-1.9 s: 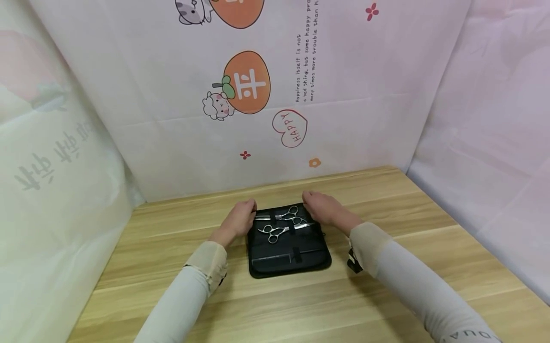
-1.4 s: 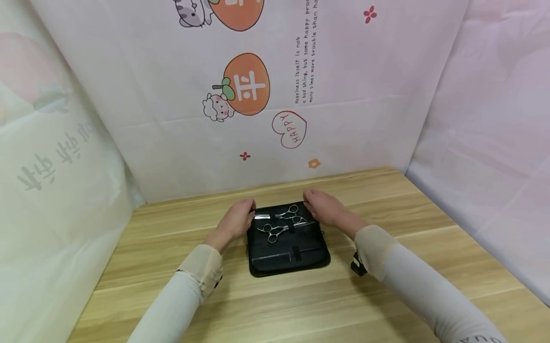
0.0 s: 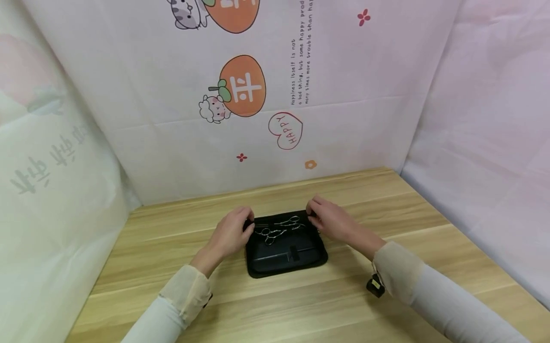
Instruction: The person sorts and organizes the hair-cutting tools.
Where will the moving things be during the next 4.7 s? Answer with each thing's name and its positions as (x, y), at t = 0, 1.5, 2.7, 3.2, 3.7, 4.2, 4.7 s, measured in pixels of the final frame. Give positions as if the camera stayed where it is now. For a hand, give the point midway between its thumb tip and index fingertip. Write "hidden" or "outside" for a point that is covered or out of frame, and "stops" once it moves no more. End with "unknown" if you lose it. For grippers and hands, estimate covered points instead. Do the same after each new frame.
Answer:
left hand: (260, 224) (265, 236) (269, 257) (270, 264) (271, 268) (272, 270) (282, 261)
right hand: (313, 218) (316, 227) (323, 248) (325, 255) (325, 260) (323, 259) (325, 233)

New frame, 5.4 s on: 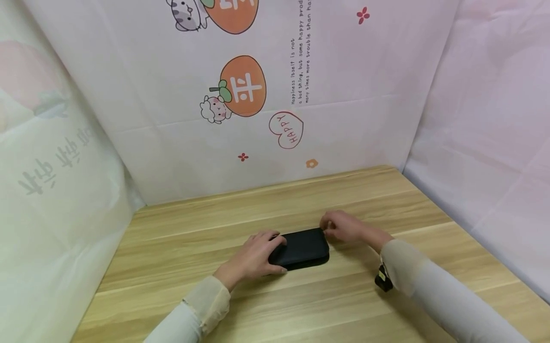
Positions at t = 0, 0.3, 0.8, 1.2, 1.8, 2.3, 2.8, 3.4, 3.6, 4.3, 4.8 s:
right hand: (328, 230) (327, 231) (329, 234) (330, 234) (331, 234) (335, 236) stops

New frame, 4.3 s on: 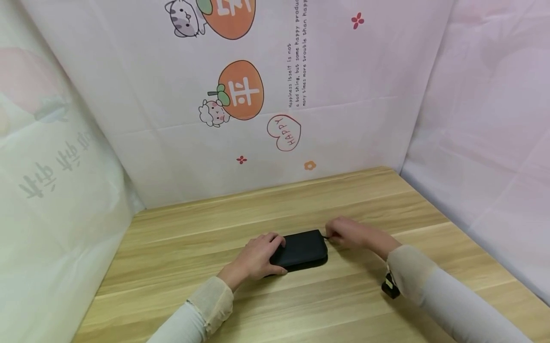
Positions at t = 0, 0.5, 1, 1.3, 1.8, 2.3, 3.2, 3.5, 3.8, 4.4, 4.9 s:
right hand: (336, 239) (332, 240) (333, 238) (333, 238) (334, 239) (335, 241) (338, 244) (339, 247) (340, 248) (338, 252) (336, 254)

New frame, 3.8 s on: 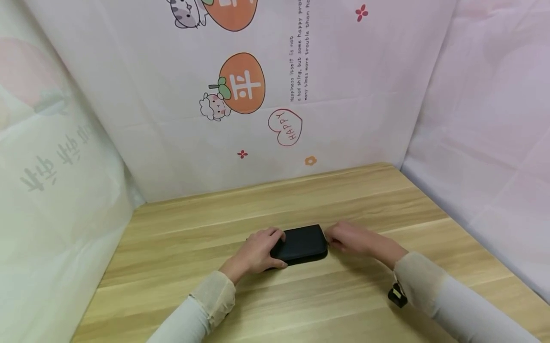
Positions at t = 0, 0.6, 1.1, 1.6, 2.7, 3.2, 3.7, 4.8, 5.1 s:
right hand: (341, 243) (339, 247) (337, 249) (338, 250) (335, 256) (332, 259) (331, 260) (327, 262) (325, 263)

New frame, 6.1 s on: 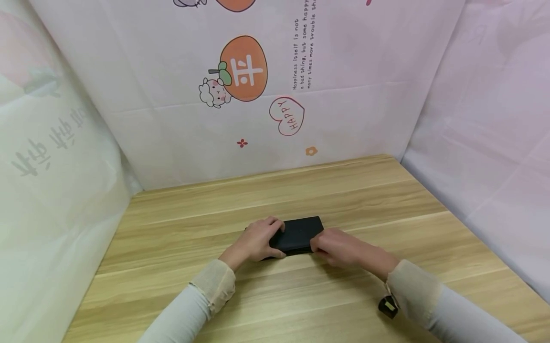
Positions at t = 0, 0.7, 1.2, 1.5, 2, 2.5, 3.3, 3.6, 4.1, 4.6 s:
right hand: (323, 256) (320, 257) (317, 257) (315, 257) (310, 258) (308, 259) (316, 257) stops

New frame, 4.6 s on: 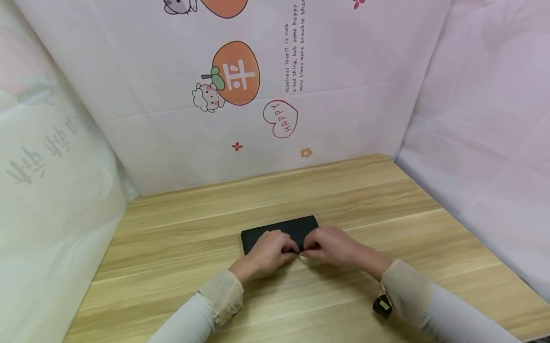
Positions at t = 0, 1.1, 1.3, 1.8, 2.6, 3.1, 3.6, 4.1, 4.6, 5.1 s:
left hand: (304, 255) (301, 258) (302, 259) (301, 261) (296, 254) (294, 255) (292, 256) (291, 256) (289, 256) (285, 257)
right hand: (310, 255) (306, 231) (306, 234) (305, 236) (300, 235) stops

